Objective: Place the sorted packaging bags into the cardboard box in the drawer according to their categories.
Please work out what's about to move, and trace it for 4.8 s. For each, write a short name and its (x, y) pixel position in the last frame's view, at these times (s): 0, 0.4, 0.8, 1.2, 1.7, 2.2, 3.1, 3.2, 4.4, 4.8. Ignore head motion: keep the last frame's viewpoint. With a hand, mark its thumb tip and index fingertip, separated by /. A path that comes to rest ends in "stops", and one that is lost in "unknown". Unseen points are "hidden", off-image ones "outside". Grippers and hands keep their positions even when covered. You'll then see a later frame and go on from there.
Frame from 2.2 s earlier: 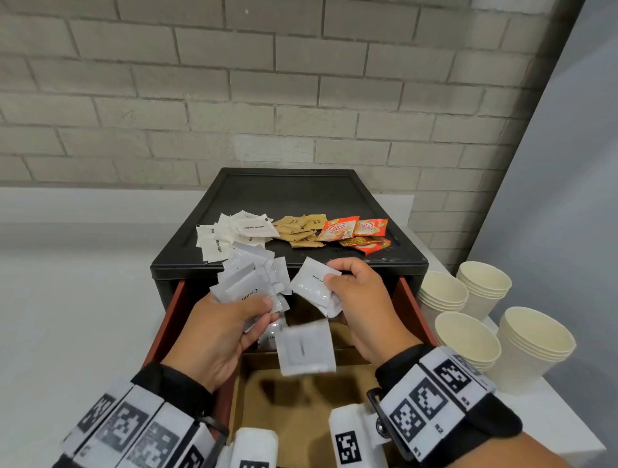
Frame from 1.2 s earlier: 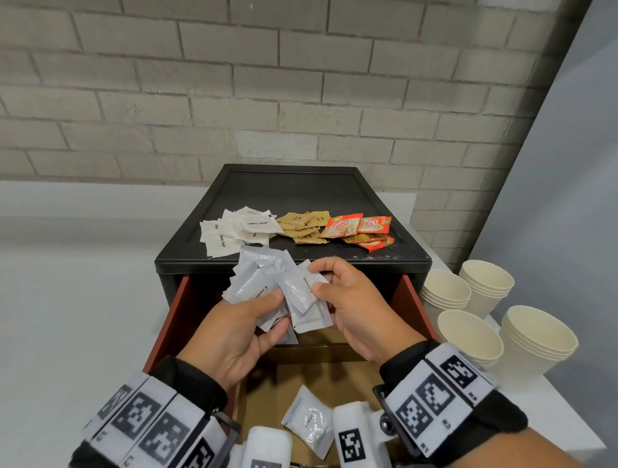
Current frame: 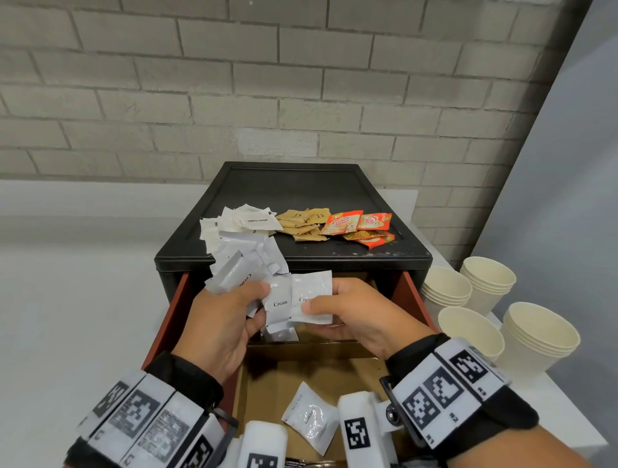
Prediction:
large bunch of white creamer packets: (245, 262) (261, 264) (235, 254) (229, 253) (217, 250) (216, 251) (216, 253) (217, 253) (206, 252) (210, 252)
small bunch of white creamer packets: (307, 296) (314, 316) (318, 369) (328, 434) (321, 404) (309, 419) (314, 366) (310, 372) (287, 330) (273, 320)
single white creamer packet: (312, 417) (312, 417) (312, 417) (312, 417) (288, 387) (279, 394) (297, 410) (297, 410) (288, 341) (274, 325)
left hand: (270, 283)/(260, 258) (282, 284)/(271, 258) (257, 271)/(244, 247) (255, 270)/(239, 253) (240, 265)/(222, 249) (243, 267)/(230, 250) (244, 267)/(231, 258) (244, 267)/(231, 258) (234, 265)/(226, 255) (237, 265)/(228, 252)
right hand: (298, 308)/(293, 291) (306, 334)/(289, 307) (328, 377)/(330, 382) (314, 407)/(320, 411) (324, 386)/(317, 385) (292, 419)/(296, 400) (323, 372)/(327, 373) (313, 379)/(313, 368) (283, 329)/(289, 321) (272, 330)/(288, 323)

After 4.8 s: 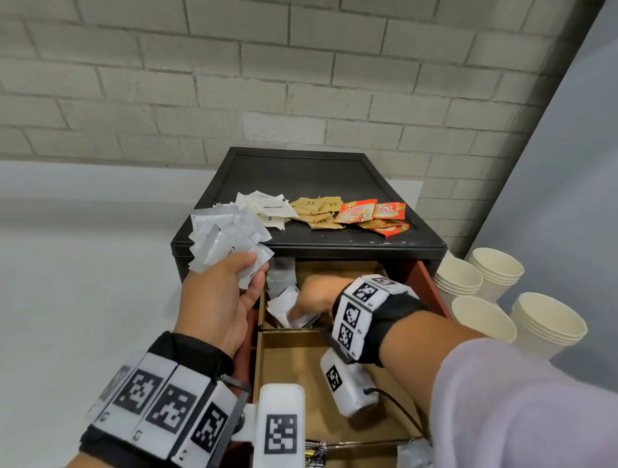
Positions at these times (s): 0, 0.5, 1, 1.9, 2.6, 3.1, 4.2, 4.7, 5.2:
large bunch of white creamer packets: (228, 237) (232, 239) (232, 239) (232, 240) (232, 240) (231, 240) (235, 240) (251, 244) (301, 271)
small bunch of white creamer packets: (286, 307) (278, 299) (278, 303) (275, 288) (279, 295) (275, 285) (280, 306) (283, 312) hidden
left hand: (255, 252)/(245, 238) (257, 252)/(246, 240) (259, 253)/(247, 241) (257, 253)/(242, 239) (258, 254)/(245, 239) (257, 253)/(243, 240) (260, 254)/(250, 240) (275, 263)/(266, 244) (327, 309)/(324, 280)
right hand: (285, 316)/(300, 310) (277, 319)/(292, 301) (273, 318)/(290, 309) (277, 287)/(291, 291) (282, 298)/(293, 296) (273, 284)/(283, 284) (290, 314)/(298, 306) (293, 282)/(295, 287) (295, 284)/(296, 258)

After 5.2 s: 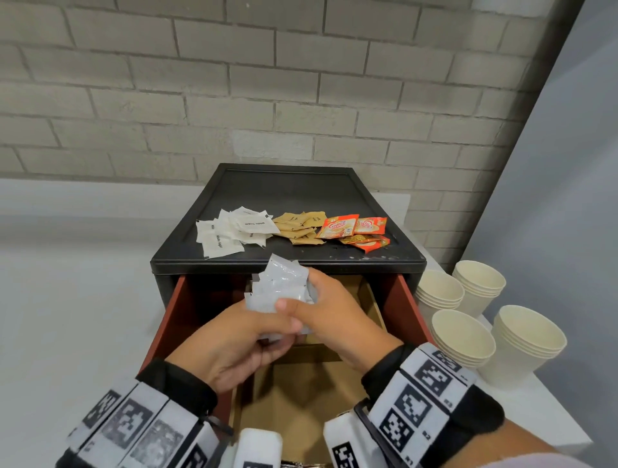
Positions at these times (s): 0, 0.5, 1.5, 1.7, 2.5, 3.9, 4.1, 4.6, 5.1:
large bunch of white creamer packets: (279, 288) (280, 292) (273, 288) (283, 287) (279, 306) (279, 299) (277, 289) (283, 293) (279, 298)
left hand: (303, 326)/(303, 296) (276, 290)/(287, 293) (263, 274)/(291, 275) (259, 269)/(285, 270) (284, 289)/(291, 284) (274, 287)/(288, 286) (263, 285)/(271, 277) (277, 295)/(281, 287) (255, 269)/(287, 276)
right hand: (273, 300)/(276, 274) (308, 280)/(305, 259) (276, 327)/(297, 303) (297, 279)/(297, 262) (280, 343)/(275, 302) (274, 332)/(284, 317) (285, 321)/(292, 281) (280, 319)/(287, 307) (274, 327)/(277, 309)

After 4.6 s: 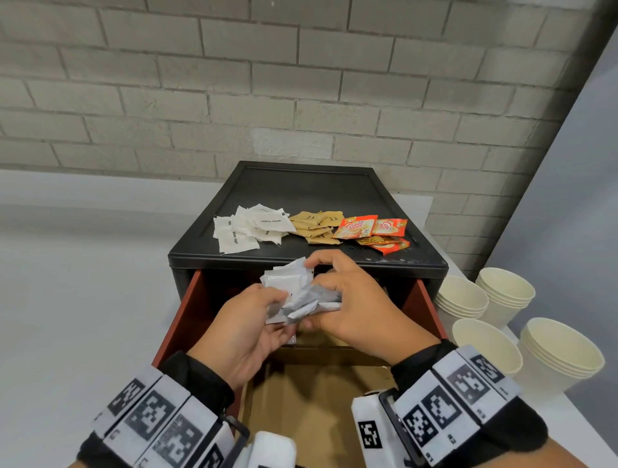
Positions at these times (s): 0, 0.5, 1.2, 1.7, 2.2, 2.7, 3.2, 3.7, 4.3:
large bunch of white creamer packets: (296, 292) (292, 297) (291, 299) (280, 314) (281, 307) (292, 303) (291, 304) (291, 311) (286, 301)
left hand: (291, 294)/(295, 286) (269, 267)/(302, 276) (281, 288)/(289, 289) (263, 281)/(270, 270) (276, 287)/(285, 277) (285, 290)/(293, 279) (279, 290)/(294, 281) (284, 294)/(290, 289) (265, 281)/(272, 276)
right hand: (293, 319)/(300, 307) (287, 326)/(290, 309) (295, 337)/(286, 309) (300, 360)/(285, 338) (279, 350)/(288, 344) (278, 327)/(280, 290) (284, 340)/(285, 245) (279, 345)/(295, 302) (303, 335)/(302, 321)

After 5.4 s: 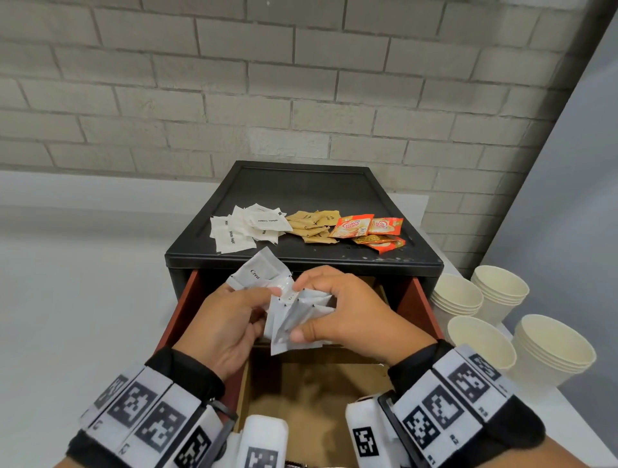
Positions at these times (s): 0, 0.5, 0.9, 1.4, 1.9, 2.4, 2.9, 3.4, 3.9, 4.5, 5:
large bunch of white creamer packets: (283, 301) (295, 290) (290, 290) (281, 300) (288, 301) (302, 309) (301, 311) (299, 326) (295, 328) (288, 309) (281, 312)
left hand: (281, 293)/(278, 269) (274, 282)/(276, 270) (261, 274)/(254, 274) (261, 271)/(266, 269) (269, 291)/(275, 289) (324, 308)/(322, 292) (326, 308)/(321, 300) (316, 315)/(316, 312) (313, 331)/(297, 287) (293, 306)/(299, 292) (237, 267)/(286, 300)
right hand: (286, 335)/(282, 303) (297, 308)/(301, 288) (298, 320)/(299, 289) (292, 334)/(288, 316) (291, 329)/(289, 304) (287, 338)/(288, 269) (282, 335)/(280, 286) (305, 336)/(292, 301) (297, 341)/(278, 299) (286, 315)/(293, 262) (269, 310)/(264, 302)

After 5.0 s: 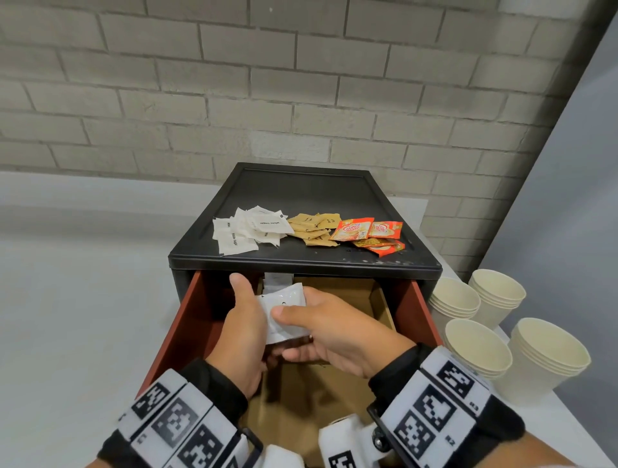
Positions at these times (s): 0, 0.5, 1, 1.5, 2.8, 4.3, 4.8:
large bunch of white creamer packets: (282, 314) (302, 315) (278, 324) (269, 317) (278, 323) stops
left hand: (239, 269)/(287, 301) (242, 278)/(257, 301) (252, 283)/(273, 309) (257, 284)/(264, 310) (276, 327)/(269, 320) (279, 321)/(282, 310) (277, 309)/(275, 310)
right hand: (270, 311)/(266, 303) (295, 317)/(299, 308) (272, 341)/(273, 324) (270, 335)/(271, 304) (281, 341)/(290, 332) (270, 326)/(277, 321) (313, 303)/(306, 292)

